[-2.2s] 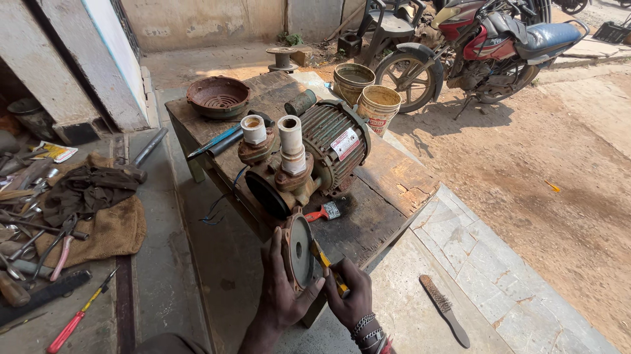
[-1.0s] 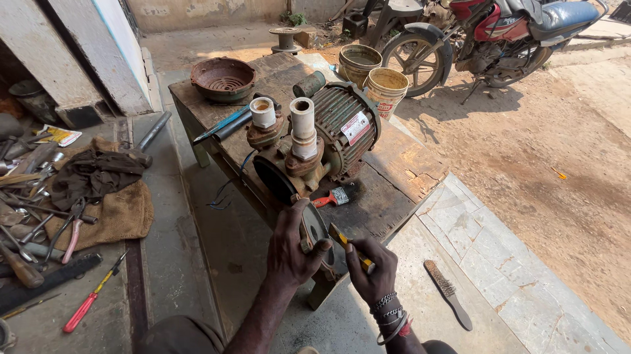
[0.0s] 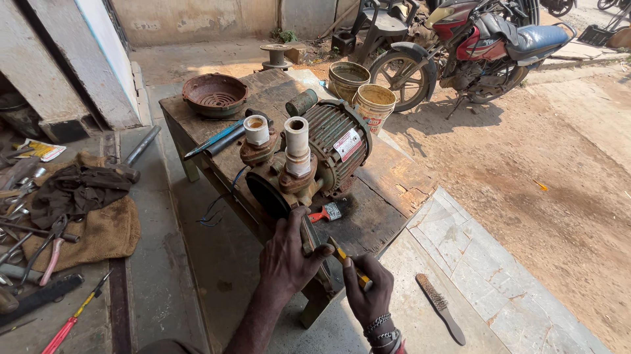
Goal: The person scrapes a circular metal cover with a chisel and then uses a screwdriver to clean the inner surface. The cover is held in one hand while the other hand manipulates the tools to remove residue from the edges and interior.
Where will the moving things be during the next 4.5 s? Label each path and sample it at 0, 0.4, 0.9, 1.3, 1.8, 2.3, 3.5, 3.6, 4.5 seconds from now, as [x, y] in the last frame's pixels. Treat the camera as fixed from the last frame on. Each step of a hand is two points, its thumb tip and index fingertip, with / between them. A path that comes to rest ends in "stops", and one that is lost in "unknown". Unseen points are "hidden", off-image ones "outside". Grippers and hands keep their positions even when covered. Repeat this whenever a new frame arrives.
flat yellow chisel: [347, 263] [341, 261] [341, 256] [344, 256] [335, 248] [332, 243] [328, 244] [336, 249] [340, 250]
left hand: [332, 247]/[301, 204] [324, 245]/[302, 203] [318, 236]/[302, 204] [315, 236]/[302, 204] stops
right hand: [344, 259]/[347, 266] [345, 258]/[348, 268] [347, 254]/[352, 267] [345, 255]/[351, 268] [337, 251]/[343, 260] [335, 251]/[338, 252] [328, 258]/[335, 259] [330, 255]/[337, 257] [343, 254]/[350, 259]

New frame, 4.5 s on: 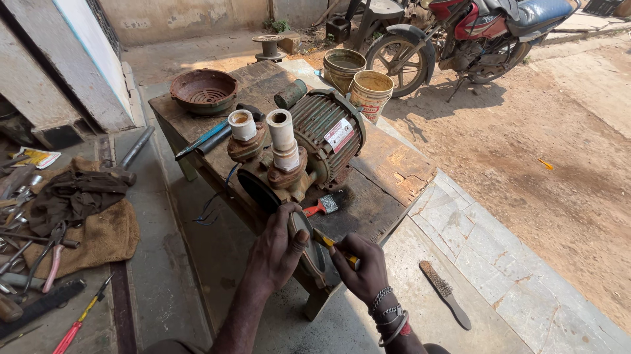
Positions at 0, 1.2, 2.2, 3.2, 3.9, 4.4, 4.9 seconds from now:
round metal pump cover: [309, 246] [316, 253] [203, 303] [209, 292] [214, 290] [218, 288] [217, 299]
flat yellow chisel: [334, 248] [365, 209] stops
red-handled paintbrush: [326, 205] [326, 205] [309, 232] [312, 206] [297, 265] [249, 281] [360, 197]
left hand: [303, 235]/[294, 205] [323, 279]/[346, 274] [187, 334]/[197, 302] [196, 321]/[206, 292] [202, 318]/[207, 292] [205, 315]/[214, 290] [204, 325]/[222, 292]
right hand: [338, 251]/[346, 256] [387, 227]/[387, 216] [337, 224]/[327, 215] [334, 208]/[334, 204] [322, 267]/[324, 260] [280, 283]/[284, 275] [367, 201]/[370, 190]

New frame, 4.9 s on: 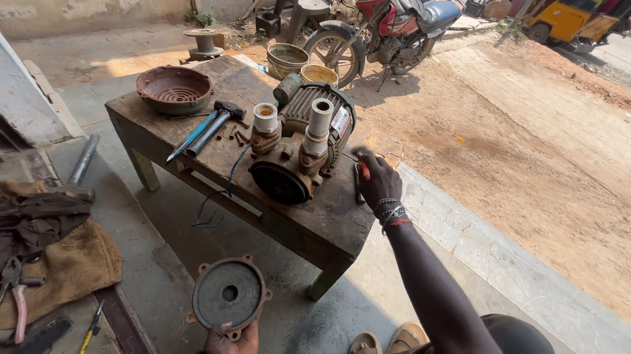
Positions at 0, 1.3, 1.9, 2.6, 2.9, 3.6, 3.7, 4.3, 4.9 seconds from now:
round metal pump cover: [229, 294] [330, 225] [309, 236] [345, 263] [356, 261] [256, 265] [269, 263] [344, 229] [345, 204]
flat yellow chisel: [359, 185] [379, 217] [355, 190] hidden hidden [355, 204] stops
red-handled paintbrush: [363, 165] [339, 169] stops
red and yellow screwdriver: [89, 335] [89, 335] [89, 335] [89, 335] [188, 296] [303, 259] [317, 258] [396, 242] [389, 230]
left hand: [228, 320]/[228, 288] [313, 245]/[307, 225] [286, 256]/[291, 229] [305, 258]/[332, 242] [334, 261]/[355, 239] [241, 275]/[250, 236] [259, 276]/[261, 231] [340, 222]/[336, 199] [350, 193]/[350, 186]
right hand: [358, 171]/[358, 161] [390, 231]/[389, 226] [366, 205]/[363, 199] [355, 324]/[339, 318] [171, 310]/[180, 289] [324, 273]/[305, 259] [334, 271]/[308, 254] [381, 249]/[363, 232] [362, 233]/[350, 213]

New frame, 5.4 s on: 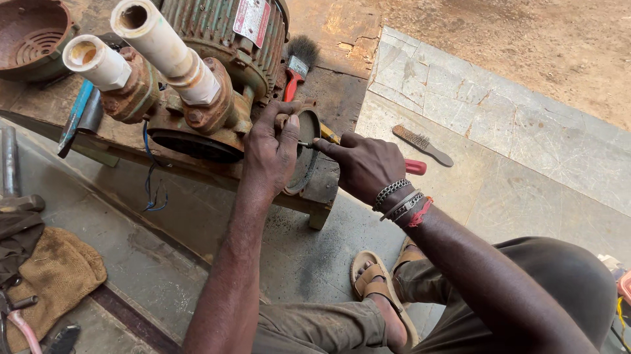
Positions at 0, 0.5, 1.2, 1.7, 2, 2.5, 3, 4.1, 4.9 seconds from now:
round metal pump cover: [302, 149] [301, 145] [317, 142] [317, 148] [315, 149] [300, 129] [285, 149] [279, 154] [278, 148]
red and yellow screwdriver: [363, 156] [355, 152] [380, 153] [378, 169] [378, 175] [416, 176] [336, 169] [328, 121] [336, 146]
left hand: [301, 117]/[301, 112] [294, 115]/[296, 106] [314, 123]/[316, 113] [313, 128]/[314, 118] [309, 129]/[312, 118] [297, 121]/[293, 110] [268, 126]/[261, 109] [256, 135]/[261, 113] [254, 133]/[258, 111]
right hand: [337, 166]/[318, 145] [334, 160]/[310, 143] [342, 161]/[331, 148] [330, 159]/[336, 162] [337, 174]/[339, 171] [404, 140]/[399, 124] [329, 160]/[324, 148] [325, 138]/[372, 99] [340, 151]/[376, 129]

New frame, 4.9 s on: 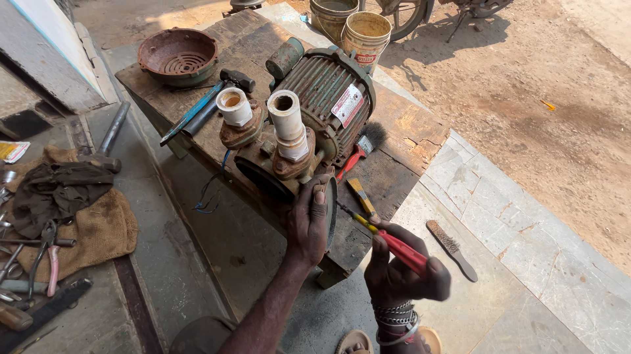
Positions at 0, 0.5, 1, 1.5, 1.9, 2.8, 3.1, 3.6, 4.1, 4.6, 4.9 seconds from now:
red and yellow screwdriver: [385, 239] [363, 227] [363, 223] [368, 230] [370, 213] [411, 234] [395, 225] [398, 227] [384, 225] [390, 233] [401, 238]
left hand: [317, 191]/[325, 174] [318, 190]/[324, 175] [317, 191]/[323, 175] [317, 191]/[324, 174] [316, 191]/[323, 176] [318, 193]/[321, 176] [336, 238]/[303, 203] [319, 203]/[303, 177] [320, 196]/[307, 174] [322, 181]/[313, 166] [318, 175]/[310, 159]
right hand: [377, 232]/[412, 228] [372, 238]/[411, 246] [365, 228]/[405, 228] [364, 226]/[399, 215] [390, 218]/[436, 214] [394, 222]/[443, 226] [394, 225]/[442, 219] [392, 228]/[444, 225] [375, 225]/[416, 224] [377, 232]/[418, 236] [376, 230]/[417, 241]

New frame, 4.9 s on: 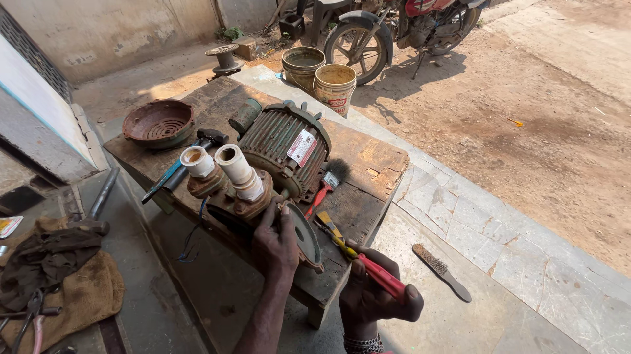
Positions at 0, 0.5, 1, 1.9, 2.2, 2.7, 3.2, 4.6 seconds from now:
round metal pump cover: [304, 236] [306, 234] [306, 229] [311, 236] [308, 248] [307, 247] [303, 250] [301, 246]
red and yellow screwdriver: [363, 261] [362, 263] [339, 246] [357, 246] [368, 258] [345, 255] [340, 269] [337, 265]
left hand: [287, 209]/[280, 195] [289, 207]/[281, 193] [288, 209]/[280, 197] [311, 239]/[290, 214] [301, 219]/[292, 211] [298, 221]/[291, 210] [292, 222]/[291, 211] [288, 221]/[285, 208]
right hand: [342, 255]/[376, 262] [349, 253]/[387, 260] [344, 252]/[377, 258] [355, 245]/[396, 239] [359, 258]/[404, 264] [346, 263]/[387, 267] [337, 271]/[376, 277] [340, 267]/[378, 272]

